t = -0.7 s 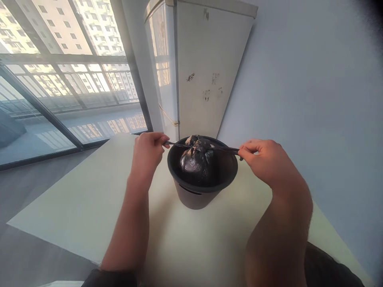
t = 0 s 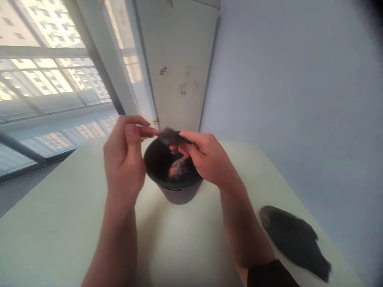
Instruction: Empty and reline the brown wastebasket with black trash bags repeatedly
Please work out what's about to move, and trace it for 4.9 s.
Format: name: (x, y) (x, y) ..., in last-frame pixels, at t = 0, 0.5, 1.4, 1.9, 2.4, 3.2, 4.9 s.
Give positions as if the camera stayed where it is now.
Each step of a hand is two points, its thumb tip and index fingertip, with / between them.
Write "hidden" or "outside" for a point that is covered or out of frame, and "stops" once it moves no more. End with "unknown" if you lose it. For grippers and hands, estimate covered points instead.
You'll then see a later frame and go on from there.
filled black trash bag: (178, 162) (243, 128) (253, 173) (252, 178) (255, 181) stops
brown wastebasket: (177, 177) (184, 189) (176, 166) (176, 163) (178, 166) stops
empty black trash bag: (294, 239) (294, 239) (294, 239) (294, 239) (292, 249) outside outside
left hand: (136, 123)/(152, 128) (157, 148)/(158, 152) (151, 145)/(156, 151) (155, 144)/(152, 139) (221, 191)/(214, 186) outside outside

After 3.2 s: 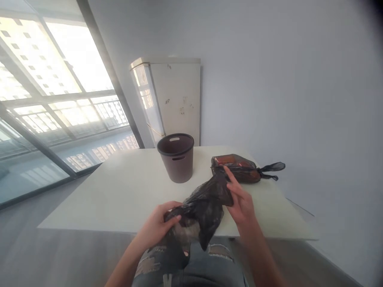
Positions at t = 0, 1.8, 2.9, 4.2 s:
empty black trash bag: (197, 215) (170, 225) (161, 217) (165, 214)
left hand: (182, 214)/(185, 209) (141, 228)/(142, 229) (147, 231)/(144, 218) (153, 207)/(154, 210)

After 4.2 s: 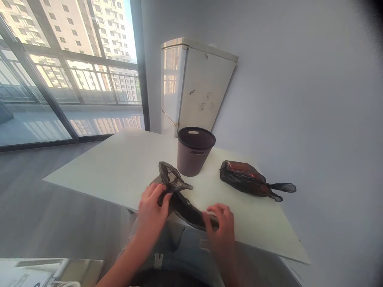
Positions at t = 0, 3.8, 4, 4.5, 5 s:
empty black trash bag: (183, 201) hidden hidden (180, 180) (178, 173)

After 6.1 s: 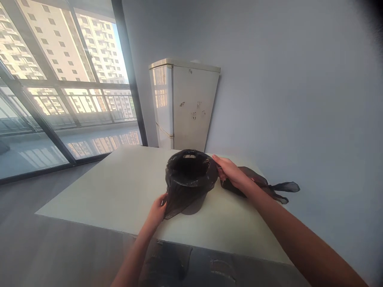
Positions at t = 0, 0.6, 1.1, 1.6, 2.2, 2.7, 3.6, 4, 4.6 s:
brown wastebasket: (191, 183) (191, 183) (191, 183) (191, 183) (191, 183) (203, 168) (217, 150) (234, 151) (237, 155)
empty black trash bag: (190, 179) (189, 179) (189, 183) (192, 178) (190, 182) (195, 181) (215, 144) (233, 147) (241, 150)
right hand: (211, 155)/(216, 168) (210, 164)/(210, 176) (216, 165)/(215, 170) (212, 202)/(207, 201) (180, 182)/(181, 178) unknown

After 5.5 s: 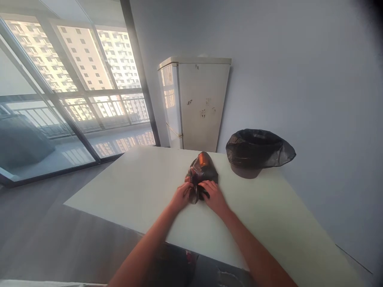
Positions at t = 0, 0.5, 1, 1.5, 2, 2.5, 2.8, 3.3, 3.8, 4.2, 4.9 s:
filled black trash bag: (202, 173) (200, 175) (197, 176) (194, 180) (195, 183) (195, 181) (197, 181) (194, 181) (196, 193) (197, 190) (197, 189)
clear bottle with teal cap: hidden hidden hidden hidden hidden hidden hidden hidden hidden (197, 193) (202, 186)
left hand: (192, 189)/(195, 190) (192, 190)/(190, 189) (188, 185)/(189, 186) (178, 180)/(182, 181) (175, 178)/(178, 180) (159, 178)/(165, 177) (181, 182)/(179, 176) (171, 179)/(174, 182) (176, 187)/(179, 185) (187, 191)/(190, 180) (182, 192)/(189, 178)
right hand: (204, 193)/(198, 187) (205, 188)/(201, 190) (201, 191)/(199, 191) (208, 185)/(208, 192) (210, 185)/(209, 187) (227, 181)/(227, 176) (222, 186)/(221, 177) (218, 187)/(213, 187) (216, 191)/(215, 192) (219, 188)/(214, 177) (214, 185)/(214, 181)

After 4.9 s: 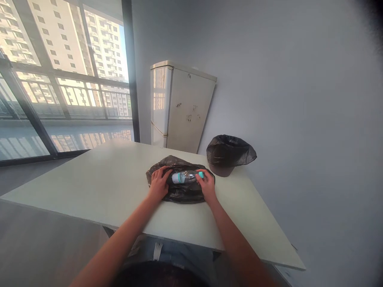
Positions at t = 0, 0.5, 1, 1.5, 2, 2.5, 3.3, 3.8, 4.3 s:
filled black trash bag: (180, 182) (178, 180) (186, 190) (180, 182) (181, 182) (183, 182) (175, 188) (175, 188) (181, 188)
clear bottle with teal cap: (186, 177) (196, 180) (170, 172) (119, 153) stops
clear bottle with teal cap: hidden hidden hidden hidden hidden hidden (215, 201) (126, 175) (102, 169)
left hand: (164, 185)/(173, 171) (181, 195)/(187, 178) (169, 180)/(159, 170) (129, 162)/(118, 160) (139, 162)/(135, 156) (159, 174)/(162, 169) (138, 170)/(149, 164) (133, 183)/(123, 172) (108, 174)/(88, 166)
right hand: (196, 176)/(197, 173) (213, 171)/(210, 171) (199, 177)/(195, 182) (202, 176)/(201, 169) (198, 178)/(197, 173) (197, 179)/(198, 175) (228, 195)/(229, 194) (182, 206)/(182, 209) (200, 193)/(202, 181)

